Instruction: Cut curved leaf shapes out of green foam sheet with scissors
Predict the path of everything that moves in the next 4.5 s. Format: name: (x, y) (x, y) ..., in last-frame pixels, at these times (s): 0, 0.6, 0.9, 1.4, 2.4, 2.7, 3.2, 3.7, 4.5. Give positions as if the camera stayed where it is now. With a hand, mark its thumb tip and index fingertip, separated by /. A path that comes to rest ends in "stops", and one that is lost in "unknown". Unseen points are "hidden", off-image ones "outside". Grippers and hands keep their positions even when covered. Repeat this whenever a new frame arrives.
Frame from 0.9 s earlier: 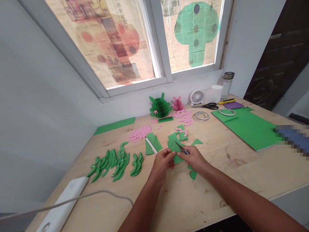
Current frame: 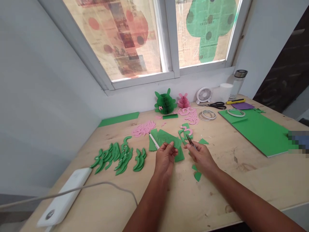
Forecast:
small dark snip scissors: (192, 143) (187, 147) (186, 149) (187, 152) stops
left hand: (176, 143)/(169, 146) (176, 143)/(172, 145) (175, 143)/(173, 145) (178, 144)/(177, 147) stops
right hand: (187, 144)/(186, 151) (187, 144)/(183, 152) (186, 145)/(183, 154) (186, 146)/(186, 157) (186, 144)/(189, 160) stops

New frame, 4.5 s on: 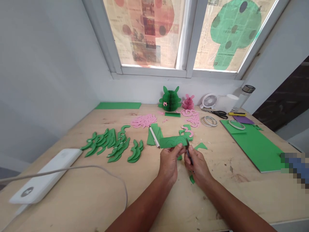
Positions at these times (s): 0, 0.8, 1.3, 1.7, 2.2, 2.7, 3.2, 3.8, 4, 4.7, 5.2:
right hand: (190, 146)/(189, 163) (190, 146)/(190, 163) (188, 146)/(189, 161) (188, 146)/(190, 162) (187, 147)/(183, 157) stops

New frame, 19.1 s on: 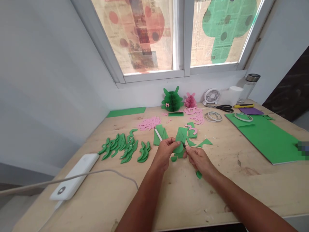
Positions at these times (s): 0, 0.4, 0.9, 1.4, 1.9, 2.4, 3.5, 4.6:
small dark snip scissors: (185, 148) (186, 149) (186, 149) (186, 149) (185, 149) (185, 149) (185, 149) (196, 142)
right hand: (186, 145)/(185, 158) (186, 146)/(186, 158) (186, 146)/(185, 158) (186, 146)/(184, 158) (186, 146)/(185, 158) (186, 146)/(185, 158) (186, 146)/(185, 158) (190, 144)/(190, 147)

